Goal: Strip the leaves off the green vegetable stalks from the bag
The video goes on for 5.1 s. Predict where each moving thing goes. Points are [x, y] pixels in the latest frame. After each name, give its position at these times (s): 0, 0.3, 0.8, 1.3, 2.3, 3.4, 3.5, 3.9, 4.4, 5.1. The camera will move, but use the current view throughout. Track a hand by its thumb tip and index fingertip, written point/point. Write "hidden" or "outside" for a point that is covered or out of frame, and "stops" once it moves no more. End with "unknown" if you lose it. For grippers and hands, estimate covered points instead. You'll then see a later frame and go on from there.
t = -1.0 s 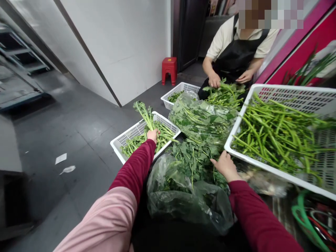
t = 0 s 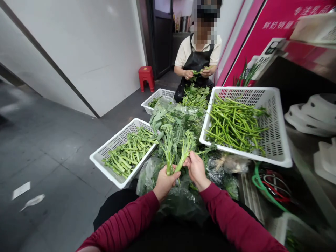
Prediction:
bunch of green vegetable stalks: [174, 153] [173, 153] [179, 157] [174, 152] [177, 149] [195, 160] [186, 151] [168, 146] [160, 150] [155, 149]
left hand: [181, 173]/[176, 169] [179, 169]/[179, 167] [179, 171]/[183, 171] [174, 162]/[180, 166] [177, 172]/[175, 167] [177, 174]/[175, 172] [177, 173]/[175, 171] [175, 168]/[170, 167] [169, 164]/[165, 165] [171, 162]/[166, 159]
right hand: [191, 152]/[188, 155] [189, 153]/[187, 150] [188, 154]/[191, 156] [192, 149]/[192, 152] [202, 140]/[202, 143] unknown

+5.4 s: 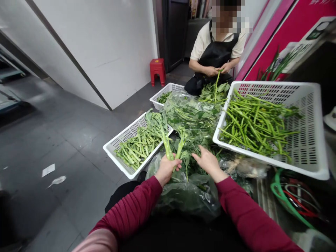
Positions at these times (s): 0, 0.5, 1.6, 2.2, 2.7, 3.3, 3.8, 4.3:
bunch of green vegetable stalks: [169, 141] [176, 146] [178, 143] [184, 139] [211, 143] [208, 147] [187, 140] [190, 142]
left hand: [182, 160]/[177, 156] [187, 165]/[183, 159] [187, 162]/[183, 158] [199, 162]/[195, 155] [220, 167]/[215, 163] [208, 169]/[204, 164] [194, 166]/[189, 159] [190, 168]/[186, 163]
right hand: [193, 154]/[196, 148] [188, 167]/[186, 168] [190, 167]/[188, 168] [198, 156]/[197, 154] [215, 157]/[216, 157] [228, 146]/[225, 147] [216, 141]/[215, 142] unknown

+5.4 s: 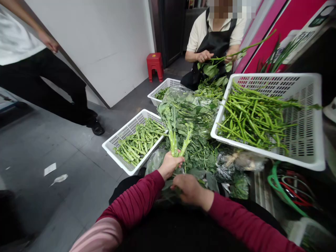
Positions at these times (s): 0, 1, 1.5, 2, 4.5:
bunch of green vegetable stalks: [175, 137] [172, 168] [151, 187] [159, 177] [155, 111]
left hand: [186, 159]/[181, 152] [175, 195]/[185, 188] [163, 208]/[165, 197] [176, 208]/[176, 188] [162, 122]/[163, 124]

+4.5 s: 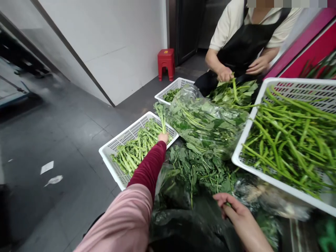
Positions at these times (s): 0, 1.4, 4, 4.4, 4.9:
pair of green vegetable stalks: hidden [203, 187] [195, 171] [212, 183] [227, 220]
left hand: [169, 133]/[170, 135] [204, 215]/[206, 217] [193, 195]/[192, 198] [193, 204]/[193, 196] [204, 220]/[210, 245]
right hand: [223, 205]/[217, 199] [220, 194]/[221, 203] [203, 218]/[200, 219] [212, 187]/[212, 187] [233, 198]/[227, 190]

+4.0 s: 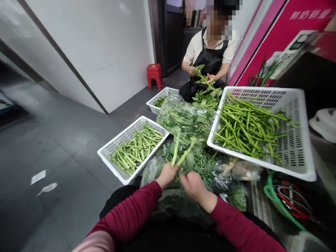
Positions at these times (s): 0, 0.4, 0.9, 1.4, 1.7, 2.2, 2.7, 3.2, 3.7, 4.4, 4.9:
pair of green vegetable stalks: [180, 150] [190, 154] [196, 167] [181, 166] [181, 168] [182, 155] [173, 149] [181, 154] [195, 163] [190, 157] [194, 161]
left hand: [178, 166]/[178, 169] [179, 171]/[179, 167] [183, 170]/[188, 186] [183, 174]/[180, 179] [185, 177]/[191, 177] [185, 175]/[183, 169] [180, 161]/[183, 160] [187, 172]/[188, 169] [175, 171]/[181, 163] [178, 172]/[181, 168] [174, 170]/[181, 162]
right hand: [183, 172]/[183, 176] [188, 153]/[190, 156] [198, 153]/[196, 152] [202, 159]/[200, 157] [198, 158]/[195, 157] [194, 151]/[192, 153] [186, 158]/[186, 160] [198, 150]/[197, 152] unknown

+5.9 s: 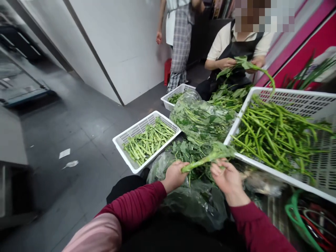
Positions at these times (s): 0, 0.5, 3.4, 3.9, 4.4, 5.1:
pair of green vegetable stalks: [206, 158] [189, 147] hidden hidden hidden hidden
bunch of leafy green stalks: hidden hidden [195, 187] [191, 179] [183, 167] [205, 162]
clear plastic bag of greens: [188, 200] [188, 200] [189, 191] [184, 200] stops
left hand: [188, 171]/[191, 167] [194, 168]/[194, 166] [195, 199]/[195, 199] unknown
right hand: [215, 165]/[217, 165] [198, 164]/[199, 167] [233, 181]/[233, 183] [214, 194]/[212, 182] [186, 195]/[188, 182] [195, 175]/[196, 171]

